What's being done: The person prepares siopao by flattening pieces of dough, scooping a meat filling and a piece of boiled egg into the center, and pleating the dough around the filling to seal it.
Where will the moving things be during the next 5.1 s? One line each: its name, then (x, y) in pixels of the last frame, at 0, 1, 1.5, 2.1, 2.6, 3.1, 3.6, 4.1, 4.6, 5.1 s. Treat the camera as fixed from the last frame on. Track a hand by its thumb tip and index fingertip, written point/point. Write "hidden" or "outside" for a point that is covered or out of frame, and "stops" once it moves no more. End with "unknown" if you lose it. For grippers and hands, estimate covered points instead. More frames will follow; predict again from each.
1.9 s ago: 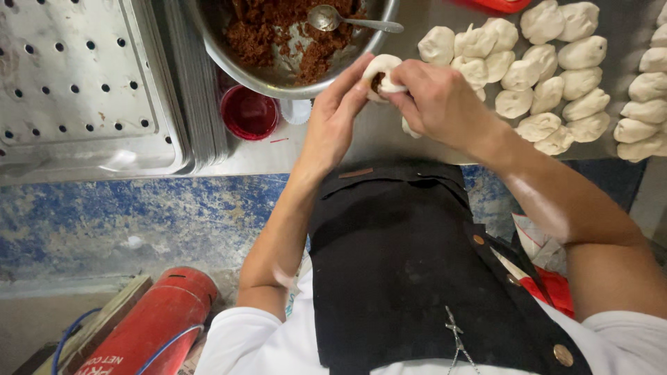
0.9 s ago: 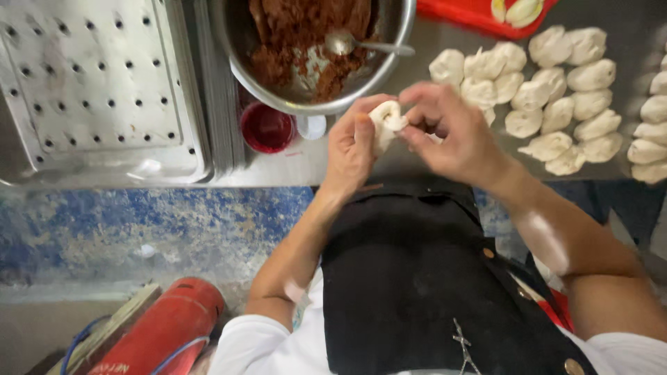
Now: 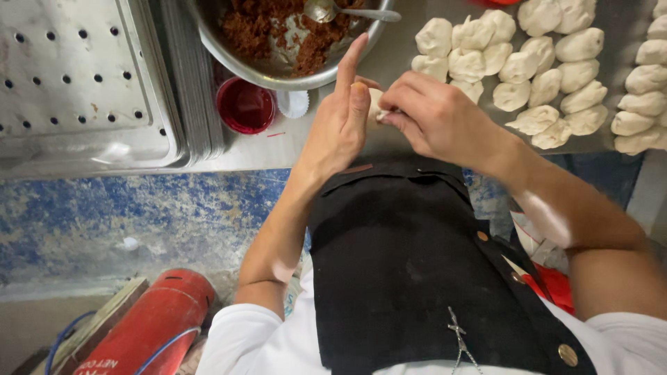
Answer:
filled white dough bun: (374, 105) (354, 120) (412, 102) (343, 93) (354, 118) (386, 119) stops
white dough piece: hidden (450, 112) (450, 112) (450, 112) (450, 112) (478, 116) (539, 117) (461, 83) (426, 100) (355, 124)
metal spoon: (349, 11) (349, 11) (349, 11) (349, 11) (349, 11) (349, 11) (349, 11) (349, 11) (349, 11) (384, 14)
white paper liner: hidden hidden hidden (336, 84) (348, 111) (382, 116) stops
stack of white paper liners: (293, 103) (293, 103) (293, 103) (331, 73) (364, 84) stops
left hand: (357, 84)/(357, 37) (318, 82)/(354, 72) (349, 110)/(347, 109) (314, 93)/(329, 88) (286, 102)/(294, 90) (460, 100)/(463, 93) (496, 60)/(513, 64) outside (388, 15)/outside (367, 141)/(371, 110)
right hand: (383, 120)/(387, 106) (358, 152)/(360, 93) (407, 111)/(422, 82) (353, 106)/(341, 84) (354, 142)/(347, 103) (465, 118)/(478, 119) (512, 123)/(547, 103) (491, 8)/outside (455, 93)/(456, 57) (384, 41)/(390, 18)

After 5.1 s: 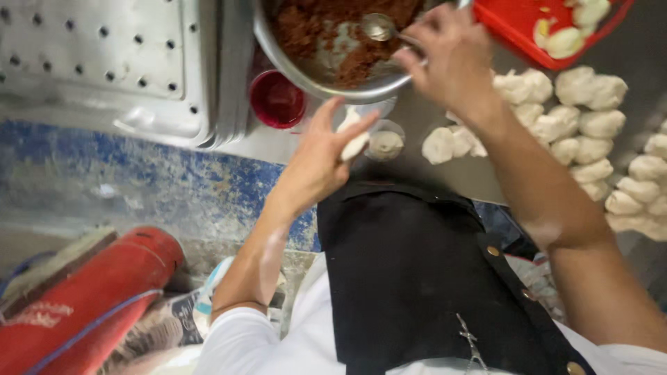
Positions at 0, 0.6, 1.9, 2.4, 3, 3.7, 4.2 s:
white dough piece: (353, 133) (321, 116) (353, 48) (342, 46) (353, 58) (361, 63) (363, 63)
metal spoon: (402, 36) (362, 61) (409, 38) (403, 51) (409, 50) (404, 47) (408, 54)
left hand: (361, 153)/(371, 124) (322, 119)/(320, 106) (356, 48)/(353, 25) (357, 54)/(337, 26) (352, 50)/(350, 34) (351, 51)/(357, 35) (365, 68)/(359, 45)
right hand: (397, 62)/(408, 42) (388, 68)/(381, 66) (426, 89)/(423, 52) (424, 101)/(420, 62) (430, 95)/(427, 62) (429, 93)/(426, 70) (425, 69)/(425, 58)

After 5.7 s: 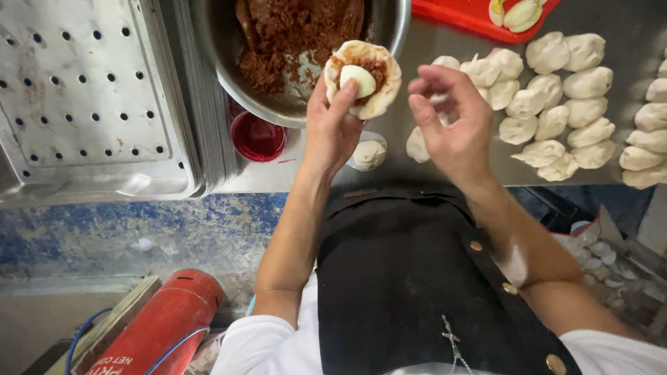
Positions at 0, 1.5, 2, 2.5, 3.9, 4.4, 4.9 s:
white dough piece: (363, 79) (365, 91) (385, 98) (388, 114) (385, 115) (381, 110) (379, 96)
boiled egg wedge: (357, 80) (362, 99) (379, 108) (374, 121) hidden hidden hidden
left hand: (351, 85)/(353, 54) (358, 101)/(348, 60) (380, 115)/(373, 73) (383, 130)/(386, 92) (377, 131)/(385, 65) (377, 118)/(385, 70) (373, 98)/(370, 64)
right hand: (400, 101)/(407, 72) (415, 97)/(414, 66) (416, 106)/(420, 87) (425, 129)/(412, 69) (399, 133)/(400, 108) (389, 126)/(394, 105) (391, 115)/(396, 102)

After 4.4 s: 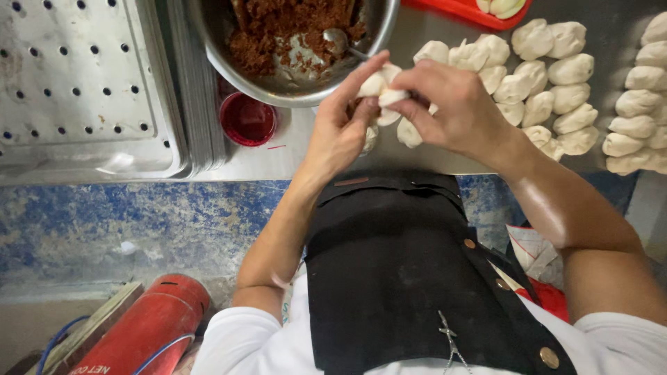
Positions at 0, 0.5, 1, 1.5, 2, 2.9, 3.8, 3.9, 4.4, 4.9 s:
white dough piece: (381, 92) (379, 80) (383, 78) (367, 104) (387, 107) (375, 87) (373, 103) (358, 96) (360, 104) (392, 133)
left hand: (376, 102)/(386, 52) (373, 82)/(371, 48) (372, 91)/(362, 26) (342, 131)/(363, 67) (360, 96)/(402, 84) (326, 59)/(382, 58) (361, 76)/(370, 79) (358, 68)/(367, 80) (333, 53)/(382, 84) (296, 98)/(301, 94)
right hand: (389, 108)/(395, 85) (391, 99)/(396, 84) (385, 97)/(392, 82) (395, 114)/(391, 91) (401, 115)/(405, 100) (395, 86)/(398, 76) (383, 113)/(385, 102) (379, 109)/(379, 98) (363, 118)/(356, 86) (383, 141)/(387, 113)

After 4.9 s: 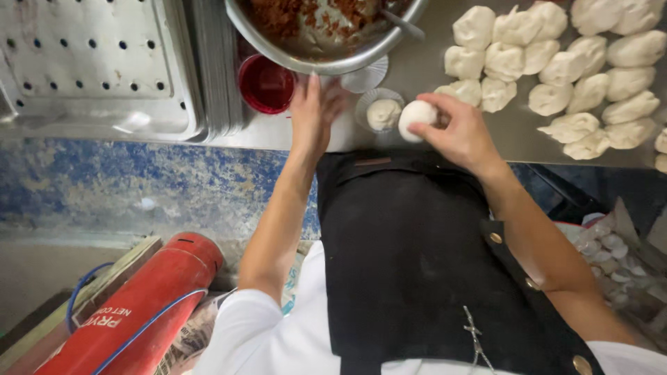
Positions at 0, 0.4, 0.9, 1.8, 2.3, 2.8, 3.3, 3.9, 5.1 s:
white dough piece: (418, 120) (349, 83) (341, 103) (455, 64) stops
white dough piece: (497, 94) (497, 94) (497, 94) (518, 116) (549, 116) (511, 135) (496, 145) (529, 91) (458, 21)
metal spoon: (388, 15) (388, 15) (388, 15) (388, 15) (388, 15) (388, 15) (388, 15) (388, 15) outside
white paper liner: hidden (346, 88) (337, 110) (462, 69) stops
stack of white paper liners: (364, 75) (343, 87) (324, 82) (412, 62) stops
left hand: (316, 77)/(322, 73) (311, 54)/(317, 48) (292, 68)/(319, 61) (343, 87)/(336, 70) (468, 27)/(545, 23) (418, 9)/outside (443, 141)/(448, 122) (473, 96)/(484, 95) (409, 20)/(433, 13)
right hand: (407, 128)/(413, 97) (352, 93)/(345, 66) (345, 107)/(339, 79) (511, 123)/(524, 110) (511, 143)/(563, 95) (474, 76)/outside (461, 133)/(463, 119) (586, 17)/(590, 13) (514, 15)/outside

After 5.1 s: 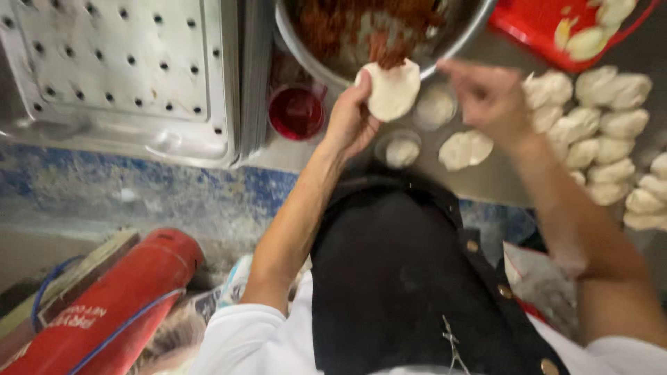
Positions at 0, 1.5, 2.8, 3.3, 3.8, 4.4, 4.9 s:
white dough piece: (390, 90) (327, 70) (351, 88) (377, 108) (433, 97) (437, 109) (403, 71)
metal spoon: (417, 58) (367, 66) (435, 45) stops
boiled egg wedge with yolk showing: (563, 33) (563, 33) (527, 47) (531, 36) (459, 98) (443, 114) (417, 83)
left hand: (365, 72)/(390, 66) (310, 66)/(325, 51) (342, 86)/(351, 68) (374, 104)/(381, 86) (427, 95)/(437, 72) (436, 114)/(442, 77) (402, 85)/(397, 51)
right hand: (455, 83)/(442, 64) (404, 88)/(393, 67) (528, 54)/(538, 47) (523, 40)/(536, 28) (457, 107)/(461, 92) (471, 94)/(473, 82) (472, 91)/(473, 80)

